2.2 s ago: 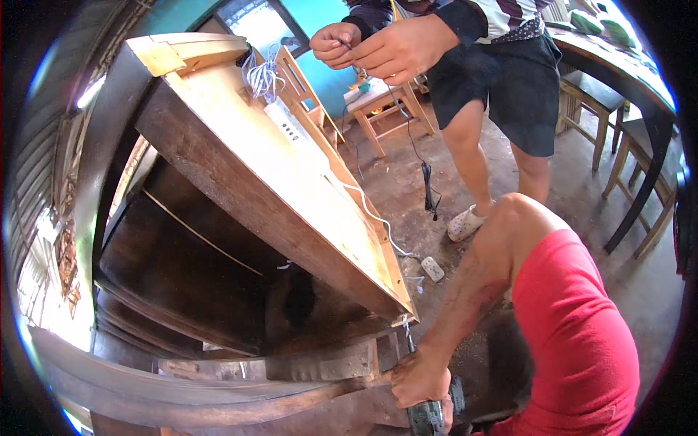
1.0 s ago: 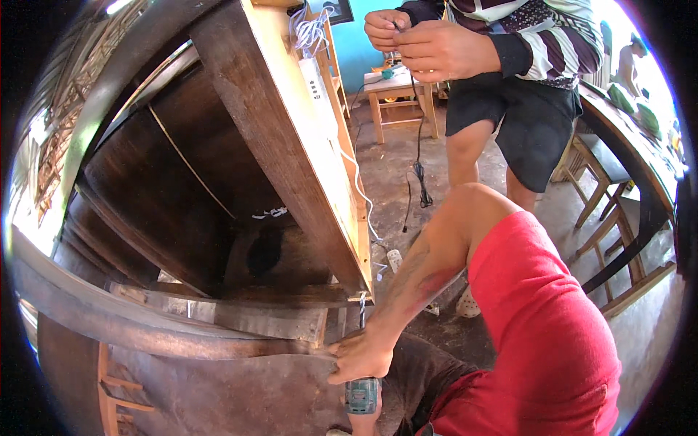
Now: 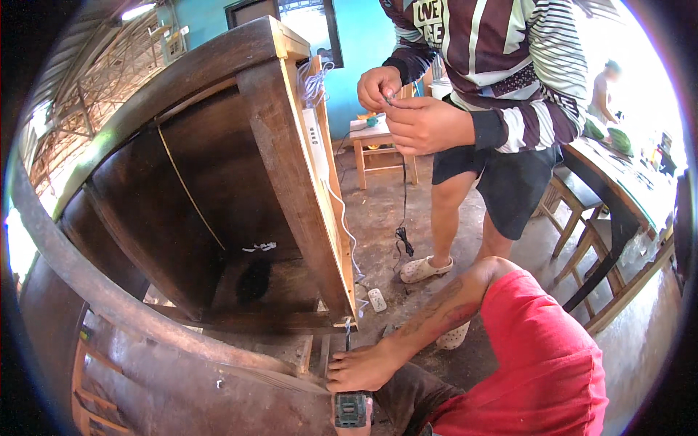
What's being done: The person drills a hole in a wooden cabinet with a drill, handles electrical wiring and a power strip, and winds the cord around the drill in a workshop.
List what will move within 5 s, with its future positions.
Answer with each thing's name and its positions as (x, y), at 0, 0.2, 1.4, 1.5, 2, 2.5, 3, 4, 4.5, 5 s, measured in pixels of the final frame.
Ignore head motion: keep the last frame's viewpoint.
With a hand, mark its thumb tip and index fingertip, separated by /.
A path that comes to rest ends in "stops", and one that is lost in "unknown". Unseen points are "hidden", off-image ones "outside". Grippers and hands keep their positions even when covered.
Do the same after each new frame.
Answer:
green cordless drill: (351, 403) (351, 401) (354, 399) (354, 398) (353, 401) (348, 401) (345, 397) (340, 388) (343, 390) (342, 393)
left hand: (370, 399)/(359, 397) (369, 400)/(359, 399) (370, 400)/(341, 384) (370, 400)/(341, 384) (371, 401)/(356, 397) (366, 403)/(352, 396) (359, 421)/(347, 398) (325, 389)/(323, 354) (345, 383)/(346, 360) (344, 381)/(357, 380)
right hand: (363, 385)/(341, 384) (362, 387)/(341, 384) (367, 379)/(345, 379) (367, 379)/(344, 379) (371, 380)/(338, 381) (360, 383)/(337, 378) (362, 376)/(348, 345) (340, 414)/(352, 380) stops

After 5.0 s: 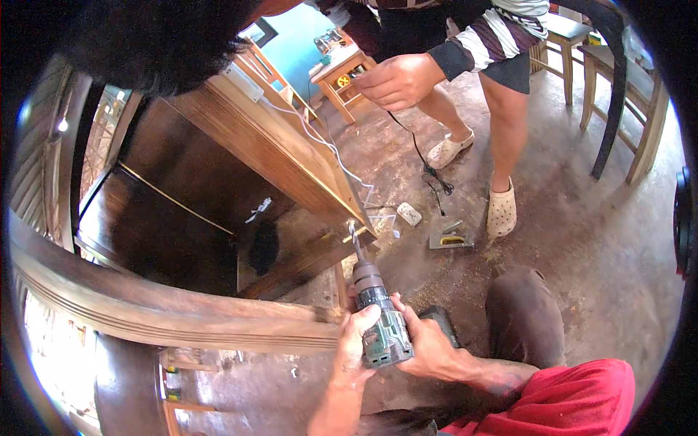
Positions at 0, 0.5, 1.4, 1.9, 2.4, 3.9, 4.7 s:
left hand: (369, 306)/(392, 301) (364, 310)/(390, 297) (309, 229)/(316, 240) (318, 230)/(321, 240) (321, 224)/(324, 235) (378, 262)/(385, 243) (373, 256)/(380, 243)
right hand: (395, 351)/(398, 306) (400, 351)/(404, 314) (396, 350)/(397, 313) (393, 354)/(395, 319) (396, 354)/(405, 322) (392, 356)/(399, 316) (395, 355)/(404, 323)

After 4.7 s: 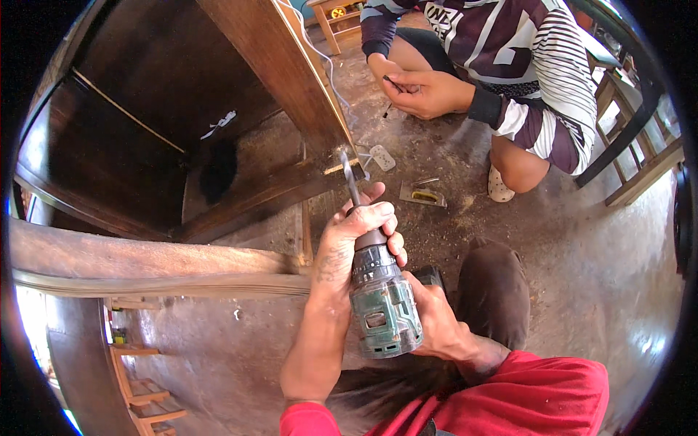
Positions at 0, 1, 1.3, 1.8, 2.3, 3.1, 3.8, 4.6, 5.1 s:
green cordless drill: (383, 303) (385, 259) (392, 283) (379, 264) (376, 253) (382, 246) (390, 266) (384, 299) (427, 329)
silver twist drill bit: (350, 178) (358, 166) (361, 178) (355, 170) (356, 161) (355, 164) (360, 178) (360, 186) (401, 213)
left hand: (379, 204)/(382, 188) (319, 160)/(314, 169) (320, 159)/(315, 166) (318, 159)/(313, 162) (326, 156)/(313, 166) (320, 158)/(313, 167) (323, 156)/(315, 167) (313, 157)/(308, 170) (330, 171)/(323, 165)
right hand: (378, 328)/(392, 290) (387, 285)/(393, 262) (392, 307)/(395, 282) (384, 294)/(384, 265) (381, 290)/(381, 258) (380, 280)/(375, 250) (388, 300)/(382, 272) (393, 332)/(397, 283) (428, 363)/(433, 303)

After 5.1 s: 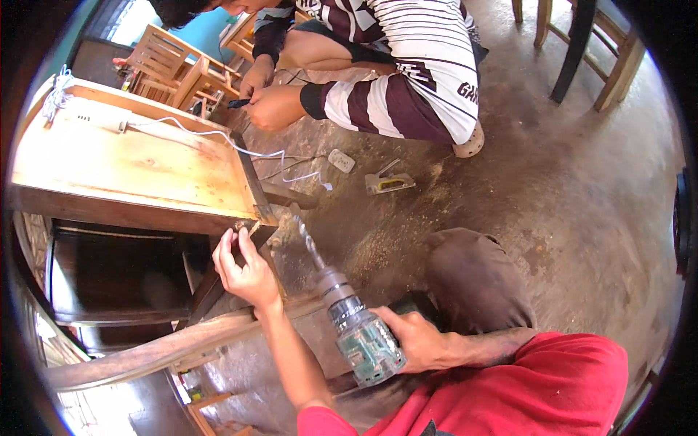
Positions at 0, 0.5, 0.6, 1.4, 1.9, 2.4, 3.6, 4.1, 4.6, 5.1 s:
green cordless drill: (364, 336) (390, 333) (395, 330) (416, 298) (404, 318) hidden hidden hidden hidden hidden
silver twist drill bit: (309, 242) (325, 244) (328, 243) (340, 233) (357, 248) outside hidden hidden hidden outside
left hand: (242, 234)/(234, 233) (229, 238)/(232, 238) (250, 237)/(258, 236) (257, 213)/(253, 227) (317, 289)/(313, 301) unknown
right hand: (374, 365)/(365, 310) (395, 362)/(386, 315) (397, 357)/(387, 317) (396, 334)/(396, 306) (397, 353)/(394, 332) unknown

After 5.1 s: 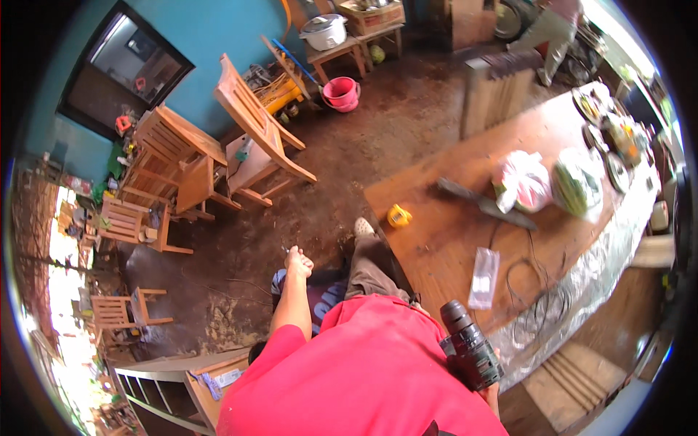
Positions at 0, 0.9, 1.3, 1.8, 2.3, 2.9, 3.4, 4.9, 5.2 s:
green cordless drill: (471, 349) (272, 130) (174, 172) (136, 230) (107, 252) (94, 247) (91, 254) (99, 350) (102, 364)
silver twist drill bit: (289, 252) (195, 236) hidden hidden hidden (138, 300) (116, 282) hidden hidden
left hand: (294, 244)/(300, 250) (196, 237)/(205, 240) (235, 271)/(245, 275) (215, 286)/(219, 287) (147, 327)/(152, 334) (137, 299)/(141, 300) (115, 281)/(118, 281) (129, 351)/(128, 349) (136, 386)/(137, 384)
right hand: (460, 334)/(466, 323) (263, 157)/(265, 153) (178, 175)/(178, 173) (137, 231)/(137, 229) (109, 256)/(109, 255) (96, 252)/(95, 250) (93, 257)/(93, 256) (100, 351)/(100, 351) (103, 366)/(103, 365)

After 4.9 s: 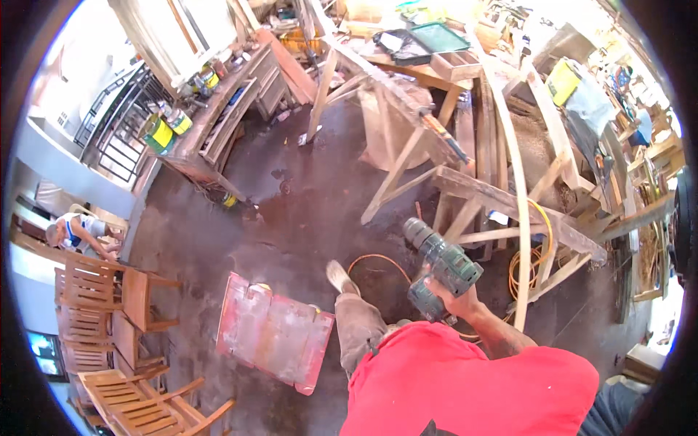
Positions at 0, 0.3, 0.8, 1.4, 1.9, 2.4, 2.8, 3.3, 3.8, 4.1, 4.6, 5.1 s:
green cordless drill: (445, 264) (369, 153) (318, 69) (325, 63) (351, 87) (359, 78) (341, 69) (312, 81) (274, 119) (266, 140) (280, 126) (321, 119)
long dark twist drill bit: hidden hidden hidden hidden hidden (415, 51) (406, 18) (404, 30) (347, 78) (348, 95) (377, 72) (399, 57)
left hand: (352, 403)/(358, 408) (259, 288)/(264, 294) (229, 126)/(227, 130) (331, 54)/(335, 53) (409, 67)/(413, 67) (418, 48)/(420, 51) (406, 15)/(410, 18) (408, 27)/(409, 30) (361, 74)/(359, 82) (353, 87)/(356, 103) (379, 65)/(384, 79) (393, 53)/(401, 62)
right hand: (429, 287)/(433, 277) (353, 169)/(360, 155) (309, 76)/(316, 71) (309, 65)/(317, 63) (339, 83)/(343, 87) (349, 74)/(349, 77) (332, 67)/(335, 67) (307, 76)/(315, 78) (272, 102)/(287, 110) (263, 121)/(281, 128) (291, 106)/(300, 123) (316, 102)/(326, 115)

